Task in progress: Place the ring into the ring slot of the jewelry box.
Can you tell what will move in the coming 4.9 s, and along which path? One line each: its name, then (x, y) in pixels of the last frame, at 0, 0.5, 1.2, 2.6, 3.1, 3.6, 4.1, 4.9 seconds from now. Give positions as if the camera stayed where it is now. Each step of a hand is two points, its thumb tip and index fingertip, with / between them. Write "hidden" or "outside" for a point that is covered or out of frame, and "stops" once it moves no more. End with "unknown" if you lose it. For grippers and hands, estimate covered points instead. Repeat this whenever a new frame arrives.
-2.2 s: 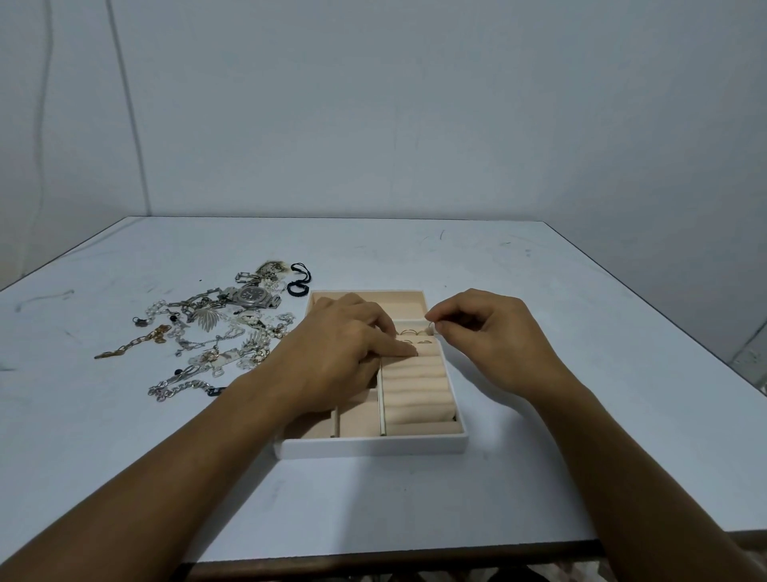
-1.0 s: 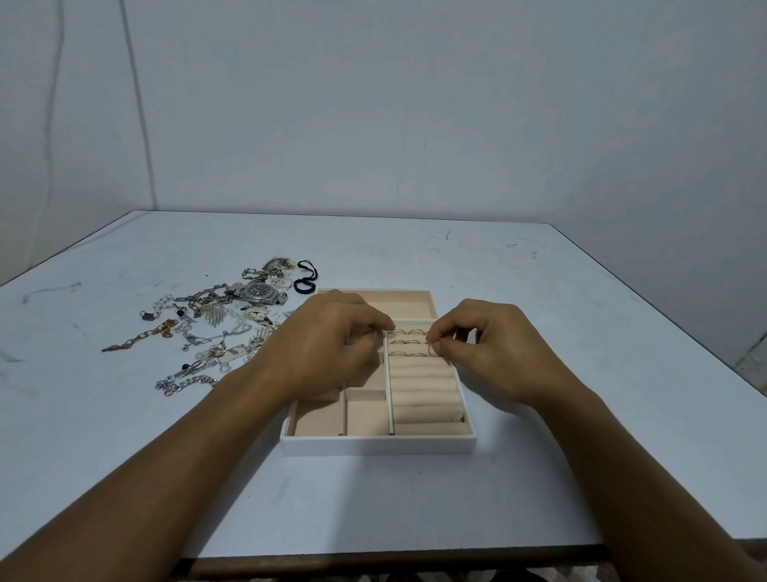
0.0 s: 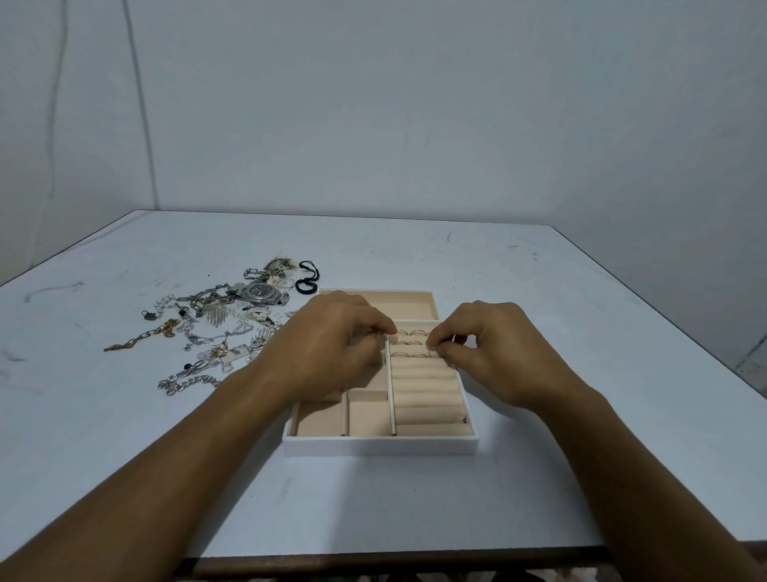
thin metal ring: hidden hidden hidden (427, 315) (396, 322) (395, 335) (403, 350) (400, 361)
thin gold ring: hidden hidden hidden hidden (515, 338) (509, 337) (445, 340) (436, 347)
left hand: (378, 333)/(396, 328) (387, 332)/(401, 324) (495, 357)/(487, 337) (427, 310)/(424, 310) (396, 312)/(397, 314) (397, 325)/(397, 325) (405, 344)/(404, 344) (401, 349)/(406, 346)
right hand: (440, 342)/(422, 342) (453, 357)/(419, 345) (531, 362)/(520, 327) (512, 336)/(506, 336) (514, 334)/(525, 333) (512, 337)/(522, 334) (464, 336)/(456, 336) (450, 342)/(438, 343)

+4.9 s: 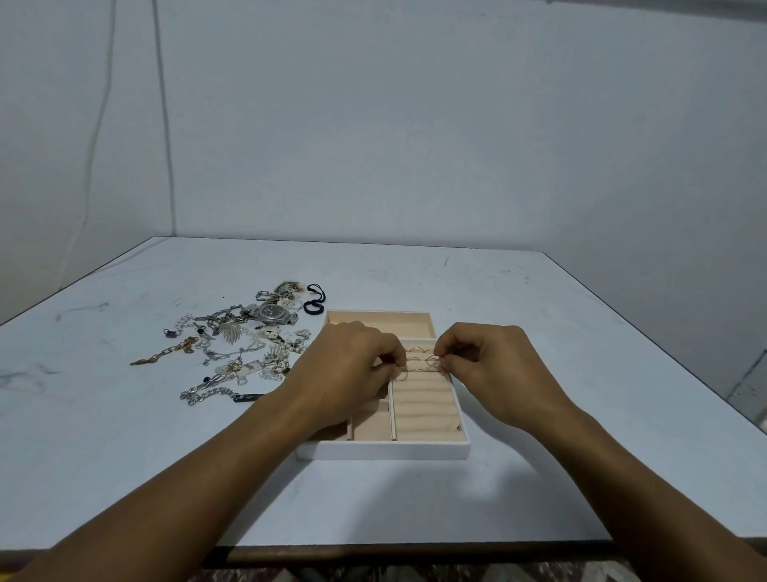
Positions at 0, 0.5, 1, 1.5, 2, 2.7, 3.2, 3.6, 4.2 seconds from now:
thin gold ring: (433, 361) (432, 362) (431, 363) (427, 365) (413, 376) (415, 380) (417, 379) hidden hidden
left hand: (401, 363)/(406, 361) (403, 370)/(408, 369) (383, 371)/(409, 373) (380, 372)/(410, 366) (367, 366)/(389, 363) (369, 369)/(390, 369) (394, 366)/(416, 358) (479, 367)/(477, 357) (489, 365)/(478, 351)
right hand: (445, 357)/(434, 358) (443, 358)/(433, 357) (444, 356)/(432, 358) (440, 358)/(426, 360) (422, 366)/(409, 373) (439, 370)/(420, 378) (442, 362)/(424, 361) (519, 351)/(505, 351) (522, 373)/(508, 370)

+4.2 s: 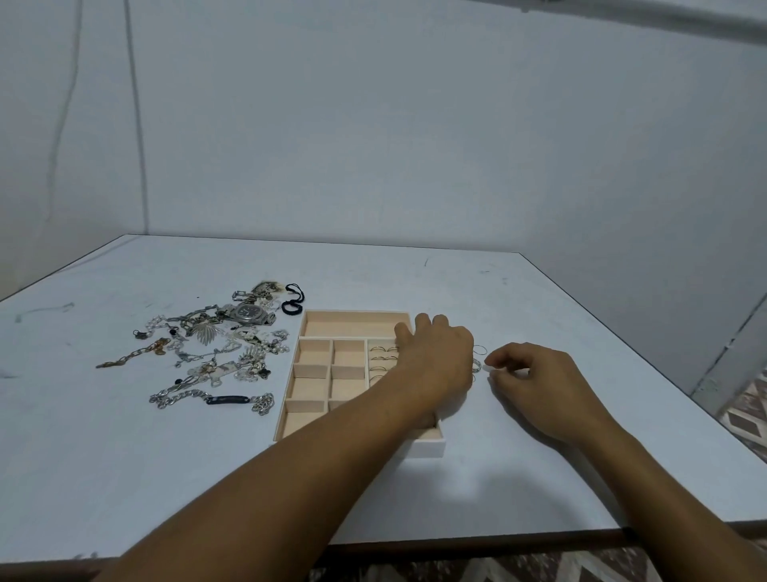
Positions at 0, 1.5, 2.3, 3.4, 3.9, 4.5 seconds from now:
wide silver ring: (476, 366) (476, 366) (476, 366) (469, 365) (507, 365) (475, 366)
ornate metal ring: hidden hidden hidden (460, 350) (438, 331) (410, 307)
left hand: (466, 363)/(455, 350) (413, 364)/(418, 364) (415, 367)/(422, 373) (433, 330)/(432, 324) (460, 341)/(455, 342) (410, 305)/(404, 310)
right hand: (497, 371)/(484, 368) (471, 358)/(461, 356) (474, 361)/(469, 359) (470, 359)/(477, 359) (508, 365)/(517, 367) (481, 368)/(483, 369)

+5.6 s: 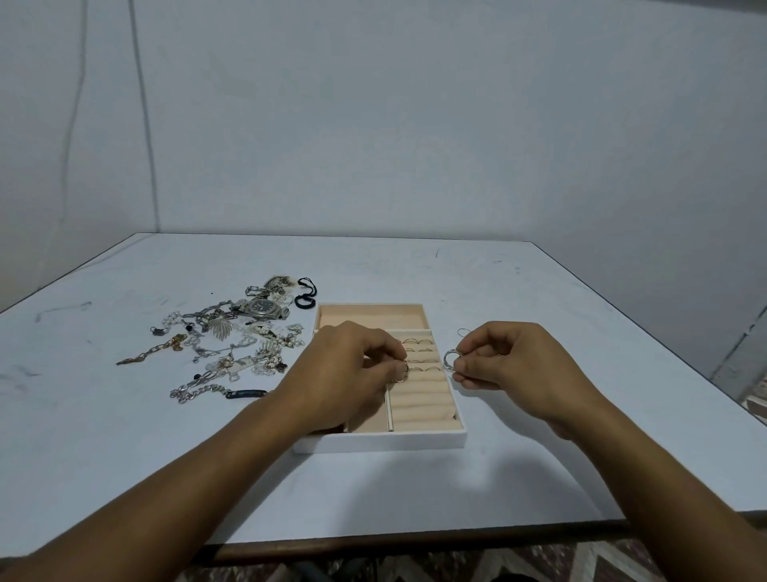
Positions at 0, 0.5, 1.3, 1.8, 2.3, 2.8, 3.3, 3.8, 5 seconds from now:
wide silver ring: (452, 359) (450, 360) (442, 369) (433, 376) stops
thin silver ring: hidden hidden hidden hidden hidden hidden (477, 342) (493, 339) (498, 348)
left hand: (407, 363)/(409, 360) (406, 373)/(410, 370) (406, 372)/(414, 362) (381, 366)/(392, 359) (376, 361)/(389, 351) (409, 362)/(415, 345) (462, 338)/(463, 328) (484, 337)/(478, 324) (484, 329)/(487, 332)
right hand: (459, 366)/(460, 360) (457, 368)/(459, 361) (445, 373)/(450, 367) (437, 371)/(434, 376) (434, 371)/(422, 371) (441, 377)/(422, 361) (492, 360)/(483, 341) (494, 337)/(488, 335) (507, 349)/(501, 352)

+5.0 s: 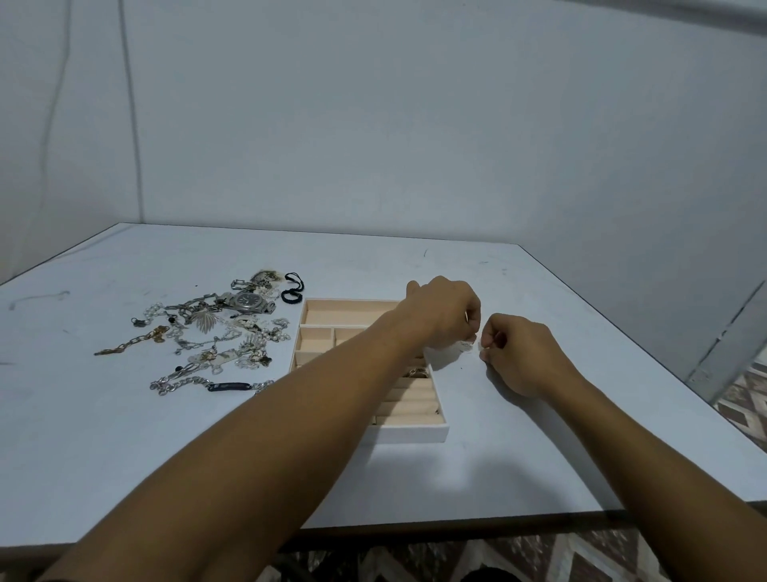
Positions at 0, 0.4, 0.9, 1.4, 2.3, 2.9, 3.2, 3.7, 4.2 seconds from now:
thin metal ring: (471, 335) (421, 328) (381, 365) (388, 382) stops
thin silver ring: (482, 346) (456, 350) (428, 355) (431, 362) (429, 368) (421, 377) (417, 383) stops
left hand: (469, 327)/(472, 330) (416, 320)/(423, 320) (381, 363)/(386, 358) (392, 378)/(392, 371) (394, 390)/(389, 397) (387, 391)/(393, 384) (374, 379)/(378, 379) (381, 370)/(386, 372) (411, 330)/(414, 332)
right hand: (491, 348)/(485, 350) (469, 347)/(460, 350) (436, 346)/(429, 350) (439, 354)/(431, 358) (437, 361)/(428, 365) (429, 365)/(418, 371) (421, 372)/(411, 376) (429, 389)/(406, 385) (443, 371)/(423, 356)

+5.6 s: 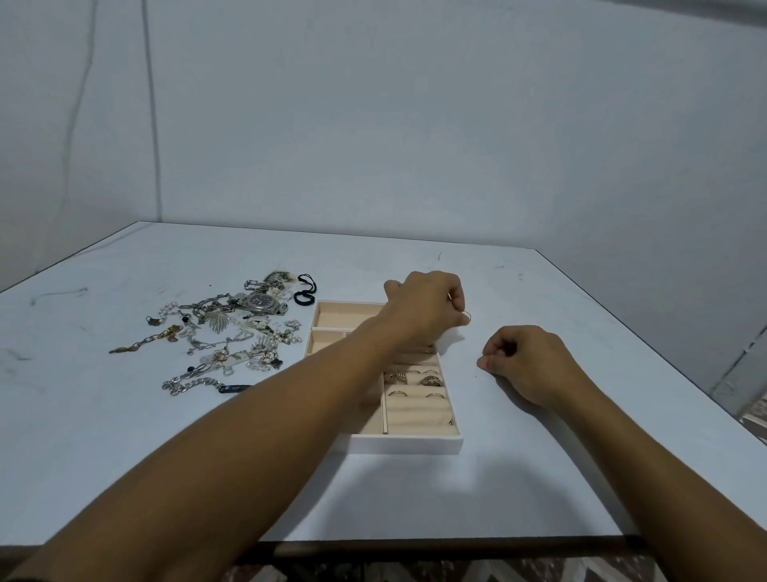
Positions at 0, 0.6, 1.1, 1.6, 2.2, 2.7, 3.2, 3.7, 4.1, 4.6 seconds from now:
thin metal ring: (465, 317) (385, 348) (388, 377) (394, 392) (398, 402) (398, 407) stops
thin silver ring: hidden hidden (476, 378) (453, 386) (452, 390) (451, 391) (450, 391) (434, 399) (431, 403) (435, 408)
left hand: (470, 313)/(460, 307) (382, 337)/(388, 337) (390, 370)/(394, 370) (395, 386)/(398, 385) (402, 394)/(404, 392) (395, 402)/(408, 402) (377, 404)/(409, 404) (371, 401)/(396, 400) (364, 396)/(384, 398) (365, 398)/(384, 398)
right hand: (480, 358)/(485, 359) (490, 365)/(500, 363) (481, 377)/(483, 380) (453, 381)/(455, 385) (455, 386)/(455, 388) (454, 386)/(456, 389) (454, 383)/(456, 388) (435, 388)/(436, 396) (438, 393)/(428, 396) (451, 402)/(429, 408)

